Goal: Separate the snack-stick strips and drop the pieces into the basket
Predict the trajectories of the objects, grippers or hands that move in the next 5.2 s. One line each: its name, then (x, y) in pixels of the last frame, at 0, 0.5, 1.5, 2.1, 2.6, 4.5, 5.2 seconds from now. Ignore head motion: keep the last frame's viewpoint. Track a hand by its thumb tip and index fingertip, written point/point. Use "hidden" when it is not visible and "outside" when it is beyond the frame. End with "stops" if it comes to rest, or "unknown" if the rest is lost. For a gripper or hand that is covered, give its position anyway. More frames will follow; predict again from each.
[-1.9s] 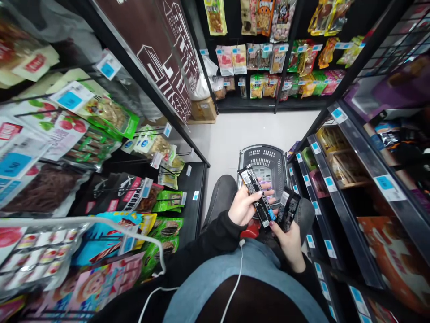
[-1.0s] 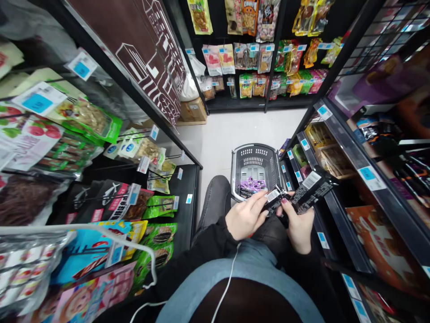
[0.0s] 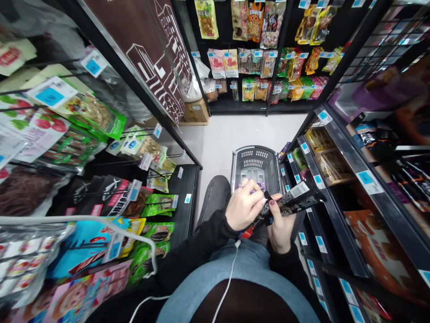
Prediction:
black snack-stick packet: (261, 209) (261, 218) (259, 203) (257, 195) (252, 193) (248, 189) (246, 188)
black snack-stick packet: (300, 198) (287, 182) (278, 204) (276, 196) (283, 199) (284, 201) (255, 211)
left hand: (265, 198)/(262, 204) (266, 204)/(261, 204) (260, 195)/(257, 185) (263, 202)/(255, 185) (269, 205)/(262, 194) (259, 199)/(253, 192) (261, 203)/(262, 202)
right hand: (271, 201)/(271, 197) (269, 195)/(268, 191) (263, 220)/(263, 211) (268, 210)/(266, 208) (269, 211)/(269, 205) (270, 210)/(275, 203) (271, 213)/(265, 207)

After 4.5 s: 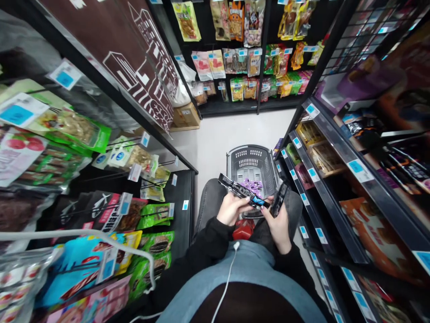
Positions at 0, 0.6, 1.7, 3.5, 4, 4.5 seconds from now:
black snack-stick packet: (242, 190) (239, 189) (247, 191) (248, 230) (270, 208) (263, 186)
black snack-stick packet: (279, 199) (251, 212) (290, 202) (266, 209) (302, 187) (281, 179)
left hand: (253, 200)/(247, 193) (256, 204)/(257, 202) (264, 203)/(261, 199) (269, 221)/(268, 216) (254, 230)/(256, 227) (226, 210)/(226, 210)
right hand: (265, 210)/(270, 202) (266, 212)/(261, 207) (270, 211)/(274, 206) (275, 210)/(267, 213) (292, 191)/(296, 195) (279, 185)/(280, 186)

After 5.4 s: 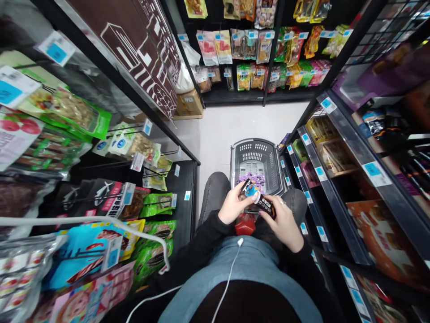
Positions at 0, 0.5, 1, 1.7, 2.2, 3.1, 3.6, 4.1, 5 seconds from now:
black snack-stick packet: (258, 198) (260, 206) (257, 203) (253, 216) (262, 204) (267, 198) (267, 202) (270, 205) (258, 206)
left hand: (257, 198)/(256, 183) (261, 201)/(258, 187) (263, 198)/(256, 201) (267, 203)/(258, 202) (263, 217)/(261, 199) (252, 217)/(259, 201) (265, 223)/(266, 212) (272, 228)/(272, 222) (265, 221)/(260, 223)
right hand: (264, 211)/(263, 198) (269, 210)/(259, 209) (262, 219)/(260, 213) (275, 198)/(271, 202) (275, 194)/(275, 196) (281, 189)/(285, 186) (284, 184)/(286, 181) (275, 193)/(275, 194) (256, 203)/(256, 203)

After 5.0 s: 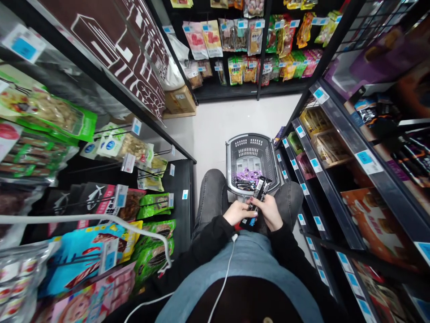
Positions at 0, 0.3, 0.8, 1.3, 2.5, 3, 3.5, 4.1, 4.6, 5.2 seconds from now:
black snack-stick packet: (255, 201) (260, 205) (255, 215) (260, 190) (245, 162) stops
black snack-stick packet: hidden hidden hidden hidden hidden hidden (242, 191) (252, 188) stops
left hand: (260, 215)/(256, 217) (260, 220)/(258, 220) (254, 235)/(256, 228) (225, 193)/(223, 203) unknown
right hand: (251, 198)/(251, 198) (264, 185)/(262, 188) (259, 190)/(257, 195) (273, 181)/(274, 184) (380, 107)/(388, 105) unknown

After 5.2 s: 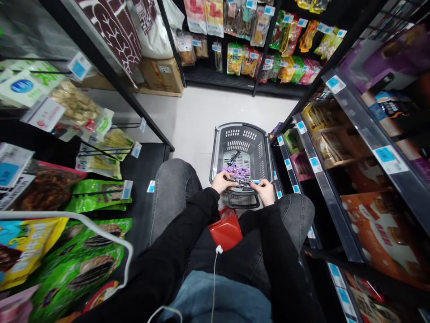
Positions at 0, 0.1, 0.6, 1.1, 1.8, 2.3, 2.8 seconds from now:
black snack-stick packet: (243, 181) (241, 181) (244, 181) (248, 186) (259, 192) (250, 180) (240, 177)
left hand: (240, 185)/(234, 178) (238, 183)/(233, 175) (233, 186)/(237, 176) (243, 198)/(243, 195) (260, 206)/(258, 203) (242, 181)/(240, 177) (224, 170)/(225, 168)
right hand: (252, 184)/(257, 187) (252, 184)/(257, 185) (263, 182)/(264, 177) (256, 183)/(263, 176) (268, 177)/(266, 178) (270, 180)/(272, 180) (259, 175)/(259, 176)

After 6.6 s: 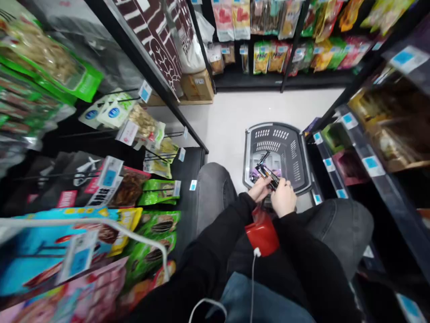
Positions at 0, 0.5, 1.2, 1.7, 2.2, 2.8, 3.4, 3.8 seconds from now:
bunch of black snack-stick packets: (267, 176) (268, 181) (272, 183) (275, 188) (276, 188) (276, 189) (269, 180) (265, 176)
left hand: (272, 178)/(276, 171) (274, 175)/(274, 169) (277, 175)/(275, 172) (284, 183)/(282, 175) (284, 185)/(281, 181) (285, 188)/(280, 185) (274, 177)/(270, 176) (269, 173)/(265, 172)
right hand: (276, 188)/(279, 178) (275, 192)/(276, 181) (282, 180)/(283, 182) (293, 180)/(289, 171) (291, 179)/(290, 175) (293, 176)/(292, 177) (275, 185)/(276, 176) (270, 193)/(271, 181)

